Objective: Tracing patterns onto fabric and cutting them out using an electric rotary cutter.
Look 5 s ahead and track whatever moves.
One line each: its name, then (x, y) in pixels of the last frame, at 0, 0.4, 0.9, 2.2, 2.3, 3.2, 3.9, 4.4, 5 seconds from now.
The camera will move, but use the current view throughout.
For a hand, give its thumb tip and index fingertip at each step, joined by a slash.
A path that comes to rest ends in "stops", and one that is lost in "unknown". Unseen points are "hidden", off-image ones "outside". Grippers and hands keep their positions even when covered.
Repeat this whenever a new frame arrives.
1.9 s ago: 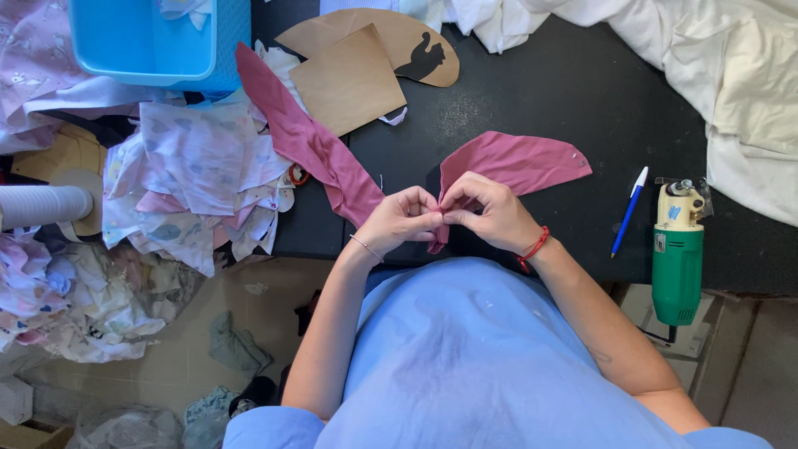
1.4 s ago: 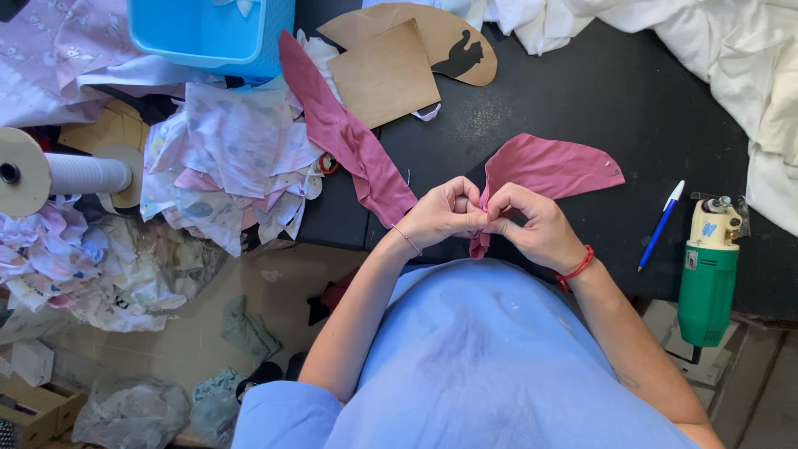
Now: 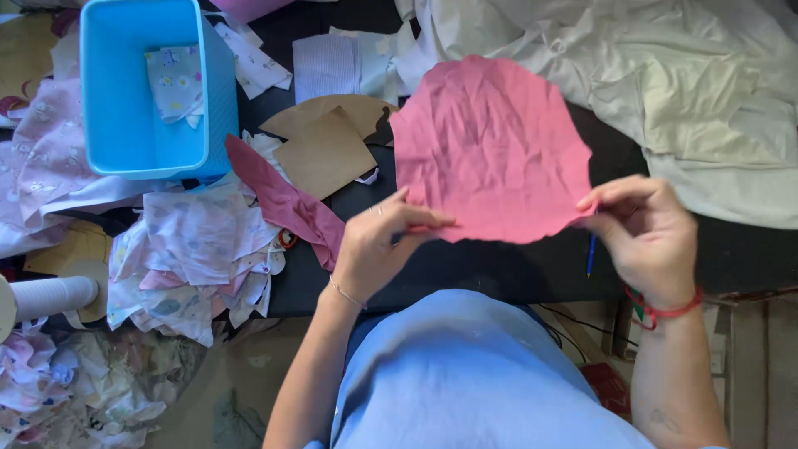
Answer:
wide pink fabric piece: (489, 152) (461, 229) (459, 227) (451, 196) (455, 199) (446, 173) stops
square cardboard template: (324, 155) (324, 155) (324, 155) (324, 155) (324, 155) (366, 132) (453, 208) stops
blue pen with white cap: (591, 253) (591, 253) (591, 253) (591, 253) (591, 253) (605, 240) (498, 198) (498, 203) (551, 170)
left hand: (438, 229)/(436, 222) (431, 309)/(434, 305) (432, 310)/(438, 306) (462, 220)/(454, 188) (454, 231)/(436, 193) (354, 186)/(361, 181) (458, 257)/(464, 251) (440, 248)/(449, 236) (477, 237)/(481, 206)
right hand: (581, 213)/(604, 199) (532, 301)/(517, 297) (524, 296)/(513, 297) (465, 212)/(466, 183) (477, 219)/(485, 189) (574, 258)/(583, 256) (483, 214)/(496, 195) (485, 221)/(496, 203) (544, 183)/(540, 184)

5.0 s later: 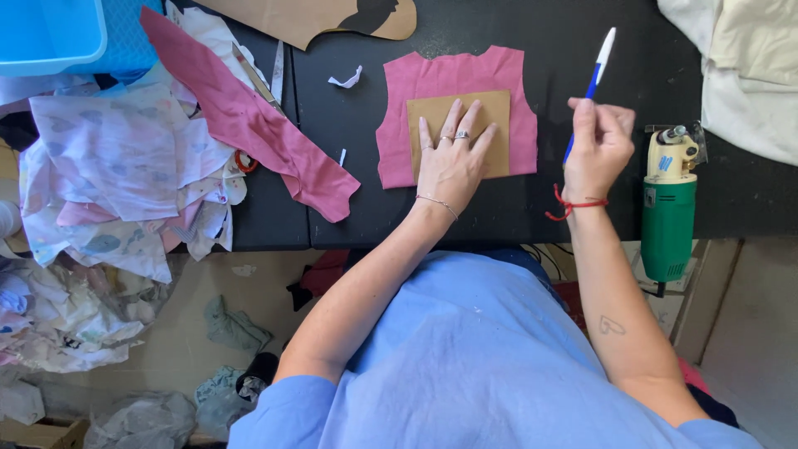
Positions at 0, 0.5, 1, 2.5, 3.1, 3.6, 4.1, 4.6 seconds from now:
wide pink fabric piece: (454, 81) (454, 81) (454, 81) (468, 125) (455, 129) (454, 142) (453, 125) (449, 121)
square cardboard template: (459, 137) (458, 142) (465, 142) (647, 43) stops
blue pen with white cap: (592, 87) (538, 107) (545, 107) (574, 27) (639, 150) (605, 131) (589, 81) (602, 67)
left hand: (482, 169)/(492, 130) (490, 173)/(499, 129) (485, 177)/(490, 129) (434, 146)/(433, 128) (388, 191)/(398, 193) (379, 192)/(381, 189) (354, 130)/(352, 133) (326, 86)/(322, 65)
right hand: (579, 104)/(572, 105) (514, 90)/(506, 82) (504, 112)/(523, 90) (521, 93)/(544, 85) (598, 162)/(603, 169) (564, 146)/(573, 137) (549, 91)/(560, 75) (553, 84)/(570, 66)

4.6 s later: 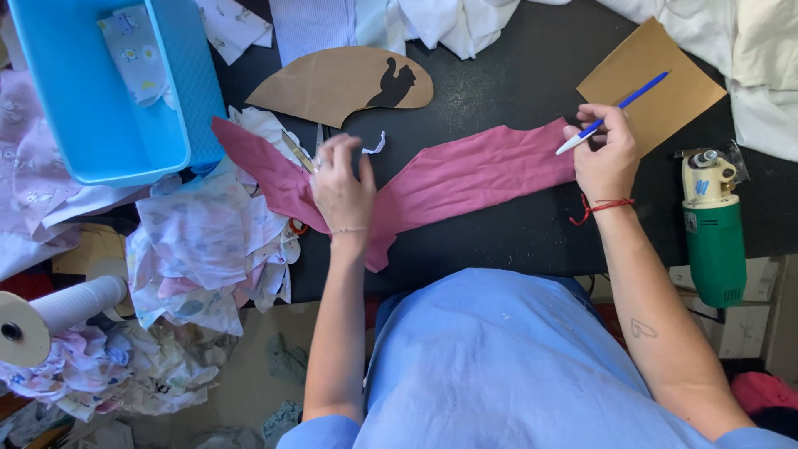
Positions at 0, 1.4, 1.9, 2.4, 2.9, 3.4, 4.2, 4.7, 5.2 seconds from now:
wide pink fabric piece: (471, 172) (451, 210) (451, 210) (451, 210) (451, 210) (451, 210) (472, 176) (472, 165) (548, 96)
curved cardboard template with black mark: (342, 81) (457, 174) (474, 170) (446, 152) (469, 172) (472, 169) (341, 109) stops
blue pen with white cap: (611, 114) (555, 116) (578, 119) (549, 172) (574, 144) (578, 148) (570, 148) (450, 198) (510, 228)
left hand: (360, 158)/(355, 144) (379, 210)/(386, 198) (482, 233)/(450, 165) (451, 178)/(427, 153) (399, 184)/(385, 169) (402, 174)/(395, 159) (393, 200)/(382, 195) (424, 228)/(412, 207) (470, 189)/(435, 172)
right hand: (567, 128)/(581, 111) (518, 134)/(525, 122) (524, 138)/(543, 118) (523, 196)/(527, 172) (544, 158)/(547, 145) (547, 165)/(552, 151) (559, 144)/(544, 139) (433, 223)/(437, 210) (655, 62)/(637, 57)

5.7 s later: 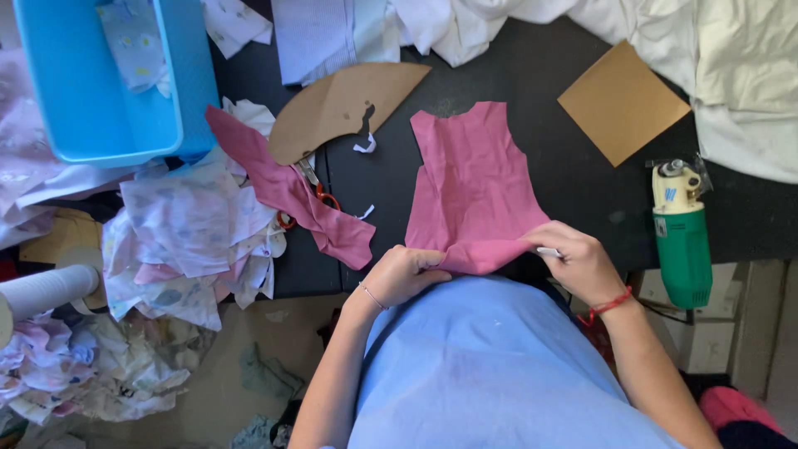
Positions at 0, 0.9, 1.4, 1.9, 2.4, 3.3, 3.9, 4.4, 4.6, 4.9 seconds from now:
wide pink fabric piece: (471, 193) (469, 158) (463, 181) (497, 142) (476, 186) (460, 166) stops
square cardboard template: (623, 102) (623, 102) (623, 102) (623, 102) (623, 102) (606, 112) (473, 207) stops
blue pen with white cap: (550, 252) (559, 186) (551, 200) (643, 124) (564, 228) (667, 88) (520, 163) (510, 163) (511, 163) (540, 139)
left hand: (447, 274)/(441, 273) (423, 210)/(408, 201) (413, 233)/(399, 221) (400, 139)/(400, 137) (417, 236)/(417, 234) (489, 225)/(459, 177) (413, 246)/(417, 232) (491, 240)/(495, 230) (489, 239)/(496, 231) (479, 240)/(497, 234)
right hand: (541, 244)/(521, 245) (531, 208)/(539, 185) (535, 218)/(537, 196) (583, 127)/(600, 125) (540, 228)/(541, 224) (634, 128)/(675, 99) (512, 180)/(506, 169) (500, 178)/(494, 172) (503, 179)/(500, 173) (532, 138)/(526, 138)

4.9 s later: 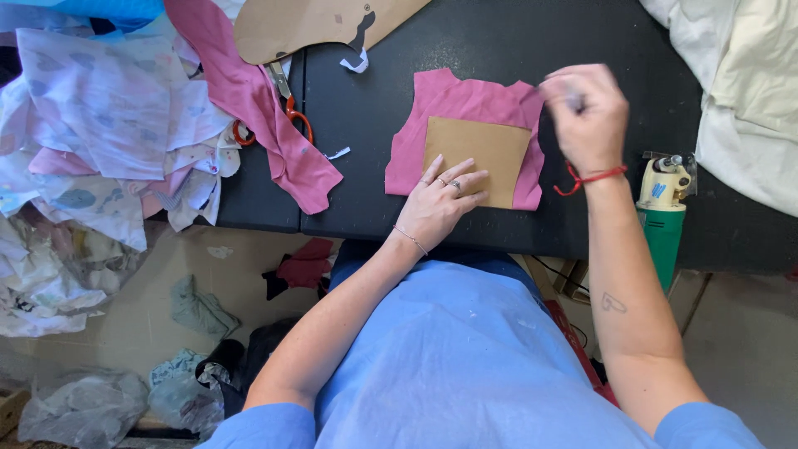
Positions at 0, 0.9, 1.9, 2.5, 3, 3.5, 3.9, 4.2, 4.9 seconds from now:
square cardboard template: (475, 162) (469, 160) (465, 160) (470, 160) (470, 161) (469, 157) (471, 159) (466, 158) outside
blue pen with white cap: (561, 95) (552, 124) (485, 121) (589, 144) (530, 237) (455, 147) (438, 140) (460, 69) (584, 146)
left hand: (463, 200)/(484, 196) (467, 206)/(493, 172) (489, 188)/(506, 156) (480, 178)/(508, 154) (484, 171)/(512, 144) (469, 206)/(481, 184) (470, 199)/(477, 188) (466, 194)/(486, 171) (351, 61)/(366, 60)
right hand: (553, 91)/(546, 91) (522, 132)/(519, 119) (463, 117)/(470, 107) (568, 134)/(571, 131) (521, 223)/(522, 218) (439, 165)/(435, 157) (419, 159)/(418, 153) (438, 89)/(439, 87) (629, 215)/(701, 207)

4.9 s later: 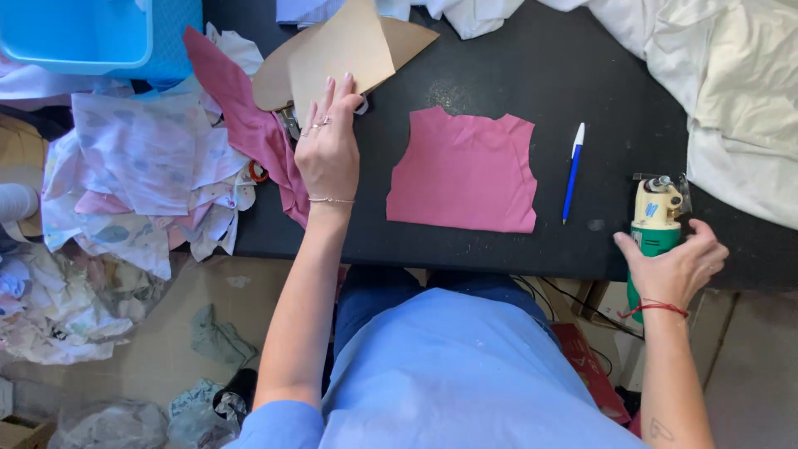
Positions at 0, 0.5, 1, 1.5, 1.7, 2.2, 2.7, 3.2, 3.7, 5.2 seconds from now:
wide pink fabric piece: (464, 172) (456, 171) (448, 170) (445, 166) (449, 164) (456, 157) (439, 171) (474, 170) (474, 170) (465, 168)
green electric rotary cutter: (655, 243) (516, 309) (416, 283) (402, 255) (401, 233) (407, 163) (486, 283) (516, 298) (520, 274) (586, 152)
left hand: (347, 110)/(360, 109) (396, 220)/(386, 216) (389, 214)/(381, 212) (388, 215)/(378, 211) (386, 216)/(378, 211) (386, 217)/(374, 214) (343, 179)/(344, 179) (473, 241)/(491, 225) stops
right hand: (623, 237)/(690, 227) (517, 318)/(508, 290) (393, 294)/(430, 279) (385, 260)/(420, 251) (378, 238)/(416, 226) (386, 171)/(422, 158) (463, 295)/(492, 268) (490, 303)/(519, 288) (491, 278)/(519, 265) (599, 186)/(578, 140)

